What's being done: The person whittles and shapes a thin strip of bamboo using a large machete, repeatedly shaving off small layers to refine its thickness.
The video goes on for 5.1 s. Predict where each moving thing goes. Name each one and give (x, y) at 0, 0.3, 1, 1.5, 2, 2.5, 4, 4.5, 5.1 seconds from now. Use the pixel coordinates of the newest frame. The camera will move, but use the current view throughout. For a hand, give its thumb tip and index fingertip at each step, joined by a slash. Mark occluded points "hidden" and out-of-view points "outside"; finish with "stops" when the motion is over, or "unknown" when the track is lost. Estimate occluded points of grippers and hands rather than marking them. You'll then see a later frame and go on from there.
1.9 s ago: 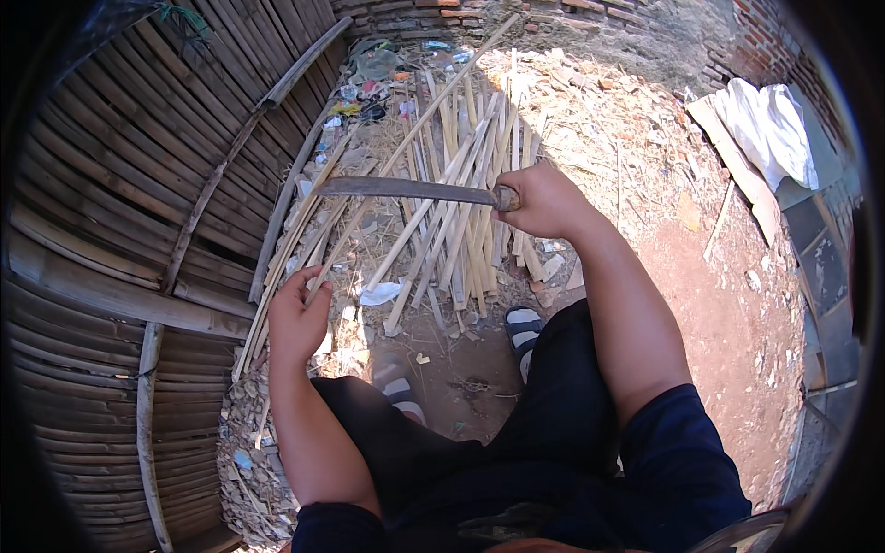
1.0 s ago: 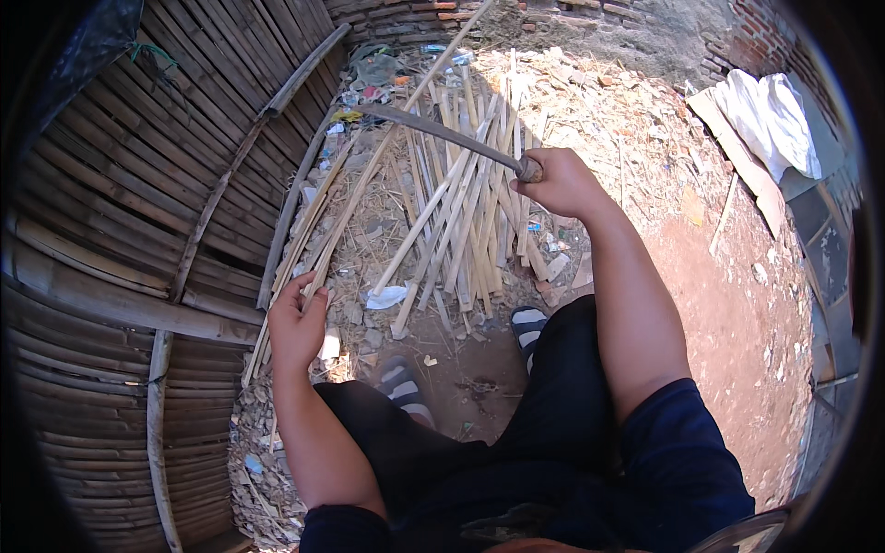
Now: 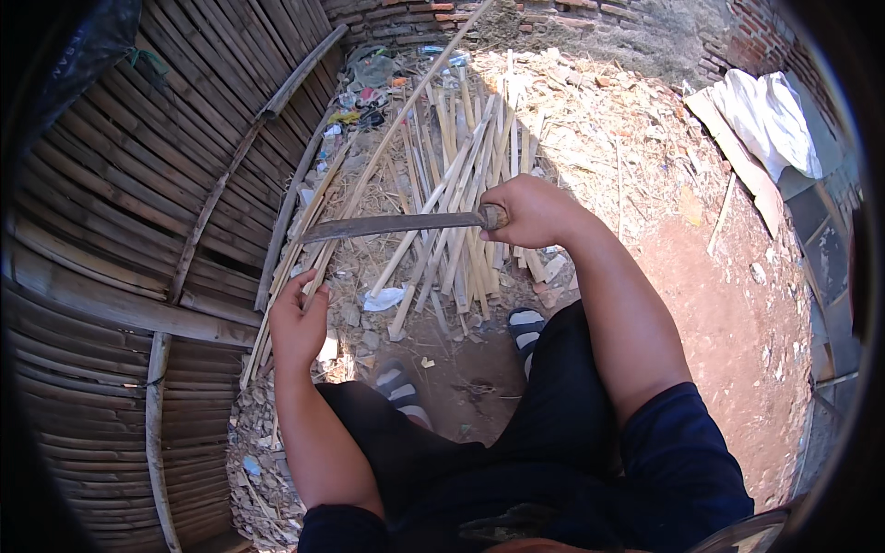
machete with wooden handle: (408, 221) (478, 111) (444, 154) (454, 142) (438, 157) (420, 178) (409, 210) (412, 183) (424, 165)
long thin bamboo strip: (366, 173) (364, 174) (372, 174) (367, 180) (357, 191) (352, 194) (375, 184) stops
left hand: (321, 287)/(311, 272) (319, 288)/(308, 273) (324, 286)/(312, 271) (320, 286)/(309, 271) (315, 288)/(304, 273) (312, 289)/(300, 275) (331, 287)/(324, 274) (346, 295)/(340, 278) (344, 295)/(338, 280)
right hand: (488, 234)/(495, 212) (517, 180)/(530, 168) (509, 214)/(520, 193) (515, 201)/(529, 189) (506, 209)/(514, 182) (493, 216)/(507, 199) (494, 215)/(502, 198) (495, 203)/(505, 191) (499, 197)/(511, 179)

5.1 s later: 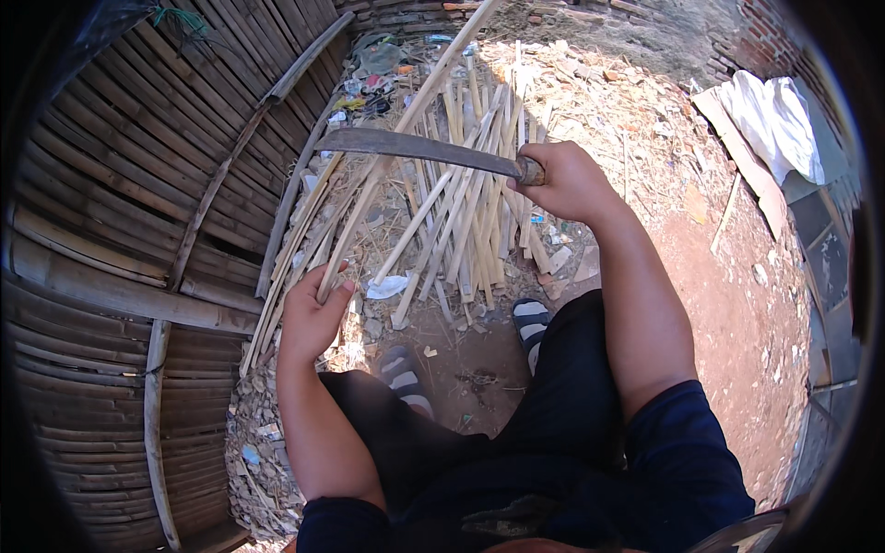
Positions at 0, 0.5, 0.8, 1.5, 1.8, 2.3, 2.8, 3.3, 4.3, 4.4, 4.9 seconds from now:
machete with wooden handle: (434, 151) (443, 134) (446, 129) (451, 120) (440, 149) (468, 111) (462, 118) (477, 95) (480, 94) (480, 128) (486, 118)
left hand: (350, 282)/(343, 266) (345, 283)/(340, 268) (346, 285)/(341, 273) (331, 269)/(323, 260) (325, 272)/(316, 261) (323, 273)/(314, 260) (320, 271)/(307, 257) stops
right hand: (511, 185)/(522, 168) (519, 173)/(533, 159) (520, 170)/(531, 157) (521, 174)/(533, 162) (516, 187)/(529, 172) (526, 173)/(541, 165) (523, 183)/(539, 174) (523, 176)/(538, 171) (519, 181)/(529, 171) (512, 196)/(526, 183) (517, 188)/(529, 178)

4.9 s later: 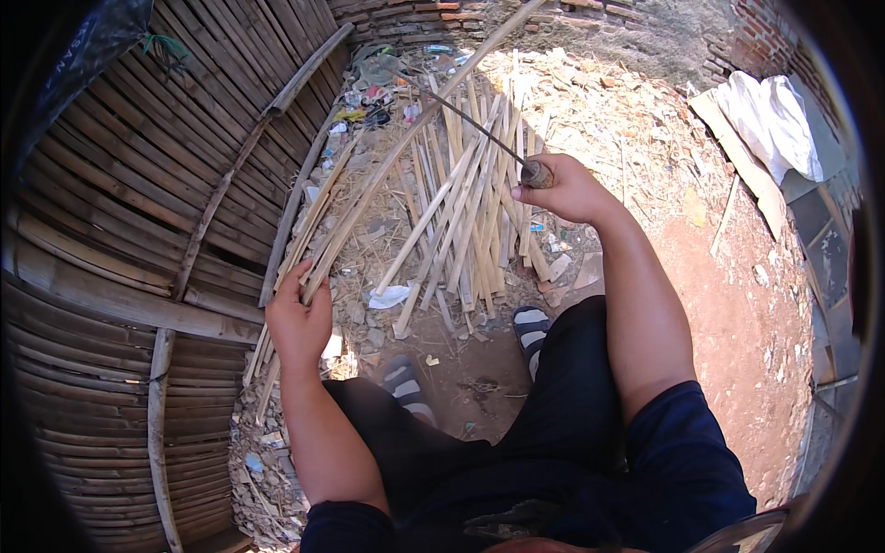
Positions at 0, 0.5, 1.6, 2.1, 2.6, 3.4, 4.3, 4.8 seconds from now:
machete with wooden handle: (481, 130) (483, 103) (459, 119) (414, 186) (403, 241) (425, 164) (446, 144) (484, 114)
right hand: (512, 198)/(524, 188) (516, 189)/(528, 181) (515, 179)/(531, 170) (497, 212)/(504, 195) (489, 234)/(494, 218) (505, 193)/(518, 181) (515, 195)/(522, 179) (527, 176)/(540, 166)

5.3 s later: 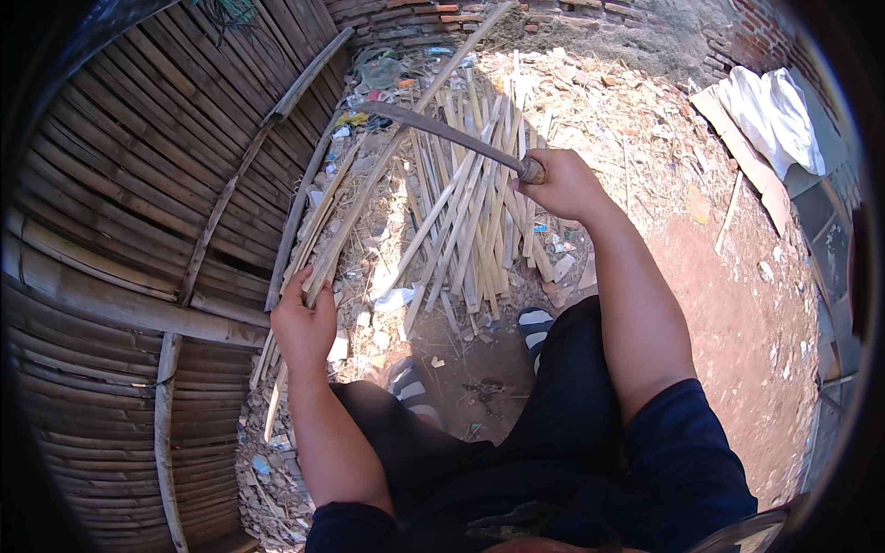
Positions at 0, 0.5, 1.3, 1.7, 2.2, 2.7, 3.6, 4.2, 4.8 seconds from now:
machete with wooden handle: (452, 134) (403, 240) (448, 133) (401, 243) (416, 204) (461, 131) (406, 223) (415, 205) (428, 179)
left hand: (324, 284)/(307, 270) (333, 284)/(316, 276) (332, 286)/(322, 276) stops
right hand: (515, 191)/(525, 175) (482, 238)/(488, 218) (513, 187)/(522, 175) (491, 230)/(490, 214) (499, 219)/(501, 199) (520, 185)/(531, 171) (493, 225)/(495, 209) (501, 217)/(500, 199) (506, 206)/(513, 188)

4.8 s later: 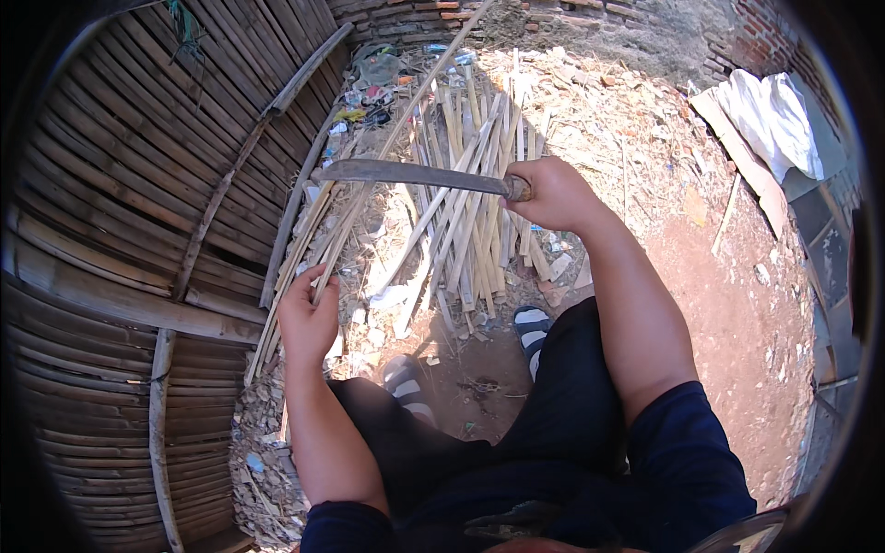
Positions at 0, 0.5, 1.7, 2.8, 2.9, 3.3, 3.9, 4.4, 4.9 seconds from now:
machete with wooden handle: (426, 176) (492, 99) (485, 103) (403, 215) (433, 151) (410, 215) (408, 211) (441, 143) (477, 105)
right hand: (504, 203)/(511, 186) (531, 169)/(545, 162) (527, 169)/(540, 162) (491, 219)/(490, 201) (508, 190)/(517, 177) (493, 223)/(500, 205) (494, 219)/(499, 204) (509, 186)/(521, 174) (520, 174)/(533, 167)

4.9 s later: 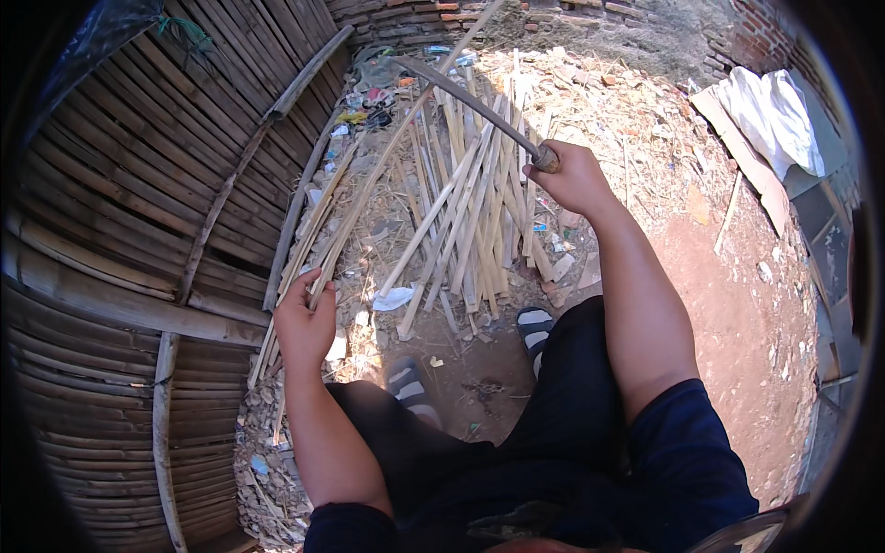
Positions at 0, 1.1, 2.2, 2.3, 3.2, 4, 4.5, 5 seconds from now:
machete with wooden handle: (478, 106) (431, 157) (414, 223) (424, 176) (453, 143) (422, 199) (426, 192) (455, 154)
long thin bamboo strip: (373, 176) (377, 171) (406, 180) (397, 175) (374, 175) (369, 174) stops
right hand: (523, 174)/(536, 167) (501, 191)/(516, 178) (493, 221)/(500, 203) (500, 201)/(509, 184) (514, 194)/(531, 183) (502, 229)/(505, 198) (502, 225)/(514, 206) (514, 210)/(521, 182)

